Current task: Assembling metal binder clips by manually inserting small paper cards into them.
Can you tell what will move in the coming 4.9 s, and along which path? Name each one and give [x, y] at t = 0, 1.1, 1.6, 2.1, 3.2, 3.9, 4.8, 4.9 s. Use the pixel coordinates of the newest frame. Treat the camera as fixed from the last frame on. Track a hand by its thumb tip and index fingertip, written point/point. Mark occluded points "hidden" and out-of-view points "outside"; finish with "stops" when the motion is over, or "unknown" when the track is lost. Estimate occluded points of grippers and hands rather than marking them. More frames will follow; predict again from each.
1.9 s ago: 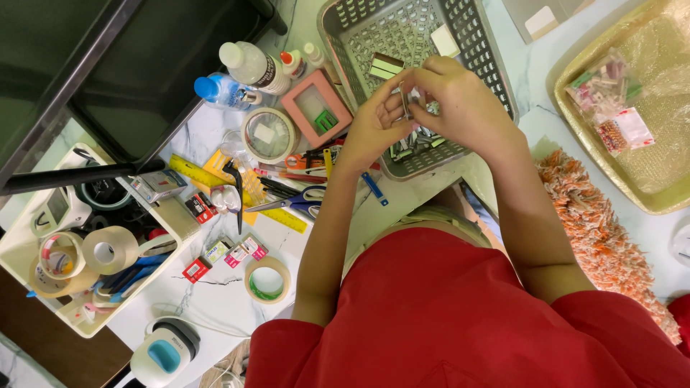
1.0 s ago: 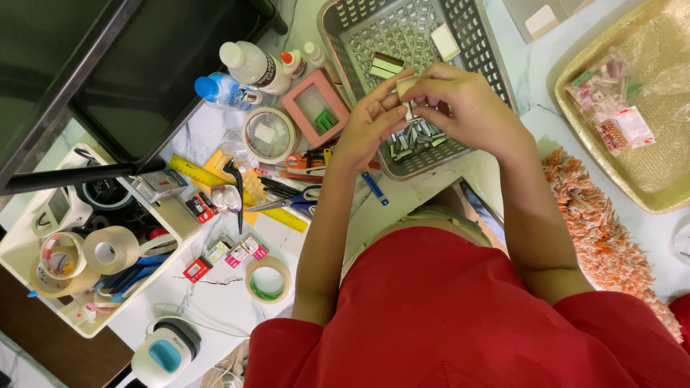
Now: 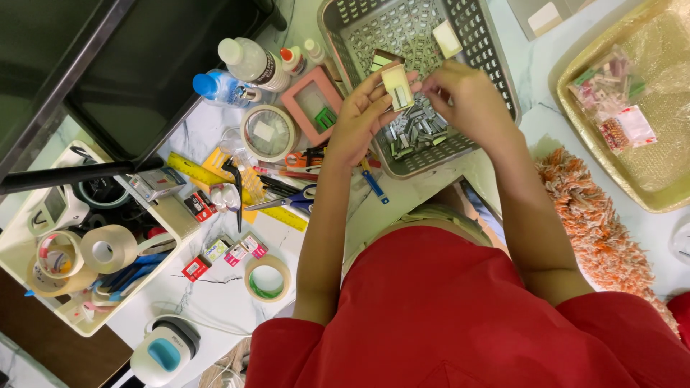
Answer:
small cardboard staple box tray: [398, 87] [398, 86] [396, 86] [405, 87] [409, 88] [409, 92] [411, 95] [414, 97]
strip of metal staples: hidden [425, 85] [427, 96] [413, 92] [413, 96] hidden hidden hidden
left hand: [390, 96]/[398, 64] [392, 94]/[394, 61] [390, 93]/[392, 60] [399, 98]/[400, 61] [404, 99]/[405, 63] [405, 102]/[410, 69] stops
right hand: [430, 97]/[426, 89] [434, 94]/[424, 75] [434, 104]/[433, 88] [419, 87]/[421, 76] [415, 86]/[411, 76] [421, 107]/[417, 84] [423, 101]/[423, 78] [427, 101]/[416, 74]

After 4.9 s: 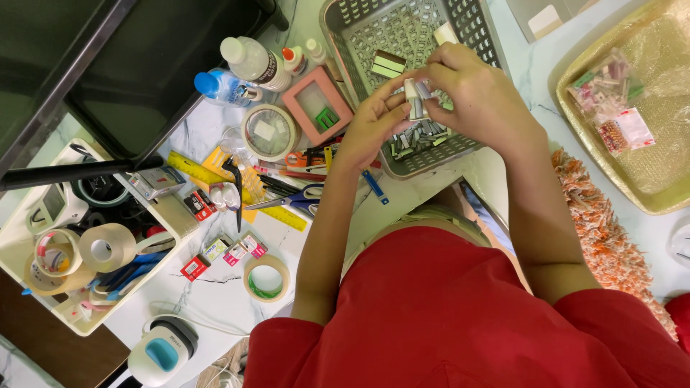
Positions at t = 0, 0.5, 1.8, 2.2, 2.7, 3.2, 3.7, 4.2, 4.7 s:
small cardboard staple box tray: [415, 99] [418, 103] [420, 102] [421, 102] [419, 101] [419, 101] [417, 101] [403, 92] [401, 92]
left hand: [409, 106]/[413, 73] [410, 108]/[415, 78] [414, 111]/[418, 73] [413, 111]/[417, 75] [413, 110]/[417, 73] [413, 111]/[418, 75] [410, 108]/[415, 75] [397, 99]/[399, 68] [394, 99]/[397, 69]
right hand: [429, 103]/[418, 76] [430, 103]/[411, 81] [426, 91]/[431, 81] [426, 90]/[431, 82] [422, 96]/[426, 85] [425, 95]/[426, 89] [421, 93]/[424, 83] [432, 86]/[438, 82] [416, 115]/[418, 101]

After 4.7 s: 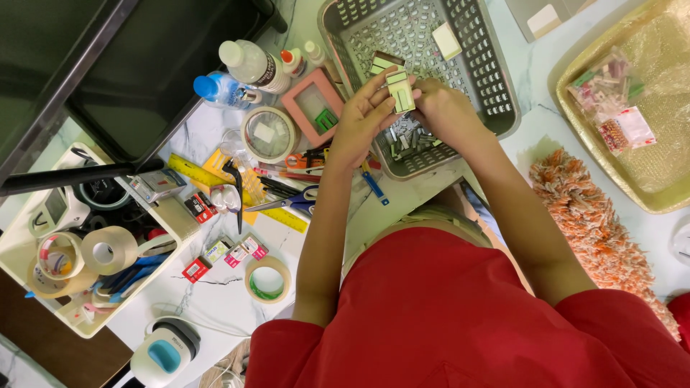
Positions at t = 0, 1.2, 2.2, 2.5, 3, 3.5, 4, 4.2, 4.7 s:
left hand: [393, 99]/[396, 69] [394, 99]/[396, 69] [397, 101]/[397, 67] [400, 104]/[402, 67] [401, 104]/[403, 68] [404, 106]/[405, 71] stops
right hand: [415, 115]/[417, 101] [413, 134]/[414, 124] [409, 115]/[403, 101] [413, 103]/[406, 85] [412, 111]/[409, 95] [415, 107]/[416, 97] [416, 99]/[417, 90] [416, 101]/[417, 93] [418, 75]/[423, 71]

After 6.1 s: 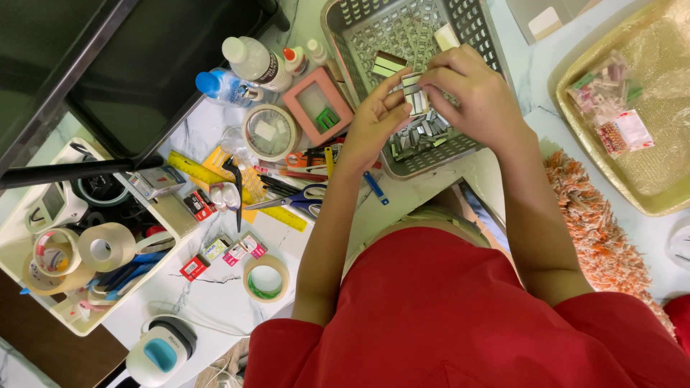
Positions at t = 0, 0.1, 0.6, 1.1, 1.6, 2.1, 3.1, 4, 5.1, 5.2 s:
small cardboard staple box tray: [415, 94] [415, 94] [413, 93] [402, 87] [400, 88] [399, 87] [405, 90] [408, 92] stops
strip of metal staples: hidden hidden hidden hidden hidden hidden [423, 80] [406, 88] [406, 91] [407, 94]
left hand: [411, 107]/[412, 69] [411, 107]/[413, 69] [411, 105]/[410, 67] [398, 99]/[395, 61] [396, 99]/[394, 63] [395, 99]/[393, 63] [401, 104]/[398, 66] [408, 104]/[406, 67] stops
right hand: [428, 90]/[424, 83] [436, 81]/[433, 80] [433, 98]/[419, 90] [437, 91]/[437, 86] [412, 116]/[418, 104] [422, 105]/[423, 94] [431, 86]/[432, 68] [414, 94]/[414, 82] [415, 92]/[410, 76] [414, 97]/[406, 79]

